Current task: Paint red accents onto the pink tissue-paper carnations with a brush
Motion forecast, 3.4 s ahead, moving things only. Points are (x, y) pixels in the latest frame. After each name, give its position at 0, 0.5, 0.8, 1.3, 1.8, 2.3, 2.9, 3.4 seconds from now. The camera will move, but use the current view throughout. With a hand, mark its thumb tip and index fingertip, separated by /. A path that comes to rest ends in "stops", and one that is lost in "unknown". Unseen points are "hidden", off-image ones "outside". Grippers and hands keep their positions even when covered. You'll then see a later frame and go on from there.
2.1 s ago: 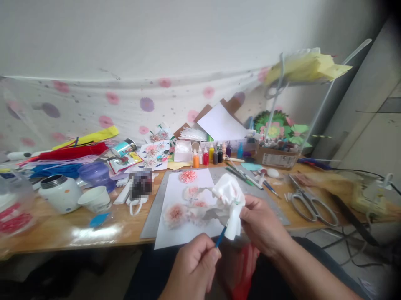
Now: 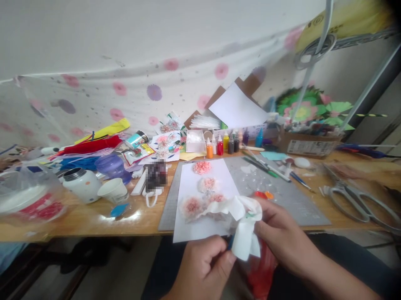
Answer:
thin blue paintbrush: (229, 243) (235, 246) (234, 248) (239, 251) (222, 231) (236, 244) (236, 241) (229, 229)
crumpled white wiping tissue: (242, 220) (259, 227) (247, 231) (242, 232) (255, 200) (235, 214) (234, 219) (248, 206)
left hand: (234, 250)/(222, 273) (234, 260)/(241, 283) (240, 256)/(231, 284) (237, 266)/(226, 282) (221, 245)/(227, 262) (238, 255)/(240, 274) (236, 256)/(242, 272) (232, 242)/(237, 260)
right hand: (240, 229)/(236, 214) (255, 216)/(245, 208) (242, 237)/(243, 229) (251, 237)/(242, 225) (263, 205)/(254, 196) (244, 216)/(245, 212) (242, 219)/(245, 225) (249, 198)/(252, 199)

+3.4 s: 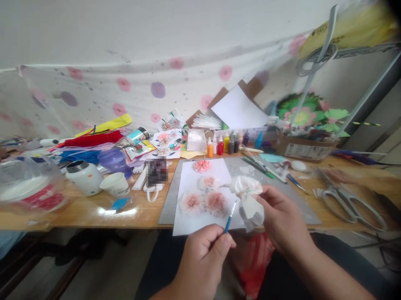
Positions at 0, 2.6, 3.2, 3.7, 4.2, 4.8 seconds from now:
thin blue paintbrush: (228, 223) hidden (238, 254) (262, 237) (272, 221) (283, 203)
crumpled white wiping tissue: (249, 200) hidden (342, 162) stops
right hand: (248, 196)/(250, 196) (335, 163)/(334, 160) (240, 241)/(225, 227) unknown

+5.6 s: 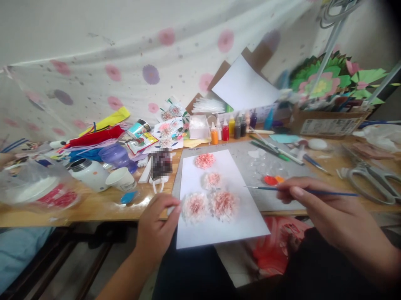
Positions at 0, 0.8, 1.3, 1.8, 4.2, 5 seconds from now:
thin blue paintbrush: (306, 191) (298, 192) (296, 193) (319, 165) (350, 145) (356, 144)
left hand: (178, 208)/(179, 208) (212, 183)/(217, 179) (214, 183)/(216, 176) (203, 175)/(202, 169) (199, 125)/(197, 123) (262, 144)/(258, 143)
right hand: (289, 190)/(281, 191) (284, 192)/(277, 193) (283, 192)/(274, 195) (319, 182)/(307, 170) (322, 151)/(329, 147) (337, 145)/(343, 145)

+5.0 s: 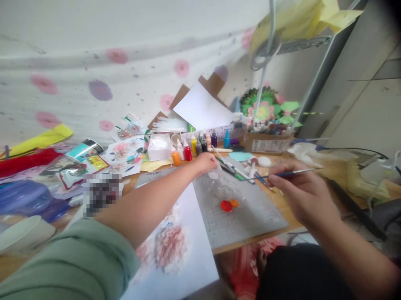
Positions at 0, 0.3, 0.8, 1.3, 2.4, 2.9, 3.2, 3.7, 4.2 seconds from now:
thin blue paintbrush: (282, 174) (251, 191) (182, 230) (178, 231) (166, 248) (222, 199) (191, 224) (182, 226) (196, 225)
small white tissue petal: (213, 174) (180, 195) (158, 228) hidden hidden hidden hidden hidden hidden
left hand: (221, 166)/(218, 164) (186, 189)/(185, 188) (169, 221)/(166, 219) (168, 222)/(168, 220) (157, 222)/(161, 212) (170, 227)/(170, 214) (165, 224)/(170, 211) (169, 202)/(171, 199) (212, 174)/(210, 168)
right hand: (269, 176)/(274, 174) (242, 194)/(241, 190) (180, 231)/(177, 233) (179, 234)/(173, 234) (172, 249)/(161, 253) (215, 202)/(214, 199) (189, 228)/(184, 226) (182, 230)/(176, 229) (196, 226)/(189, 227)

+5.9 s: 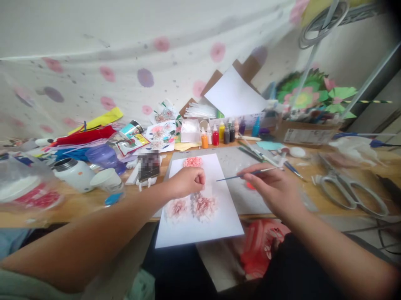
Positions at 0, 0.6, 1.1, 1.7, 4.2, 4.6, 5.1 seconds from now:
thin blue paintbrush: (249, 173) (217, 189) (214, 192) (209, 193) (262, 210) (267, 207) (285, 168)
white paper sheet with pink carnations: (197, 197) (197, 197) (197, 197) (197, 197) (201, 203) (203, 205) (198, 204)
left hand: (206, 184)/(203, 184) (206, 186)/(200, 187) (179, 177)/(178, 180) (170, 192)/(174, 191) unknown
right hand: (246, 175)/(243, 175) (217, 192)/(212, 191) (215, 194)/(211, 193) (206, 194)/(204, 193) (250, 221)/(247, 216) (256, 215)/(253, 213) (278, 175)/(280, 179)

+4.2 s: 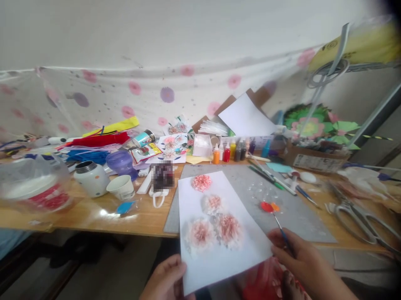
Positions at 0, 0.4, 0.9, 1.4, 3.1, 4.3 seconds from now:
thin blue paintbrush: (284, 236) (287, 233) (301, 193) (282, 184) (332, 190) (303, 189)
white paper sheet with pink carnations: (216, 221) (217, 224) (215, 221) hidden (223, 193) (223, 184)
right hand: (271, 246)/(267, 241) (276, 241)/(272, 238) (295, 199)/(295, 203) (278, 190)/(281, 188) (324, 197)/(325, 202) (303, 198)/(305, 202)

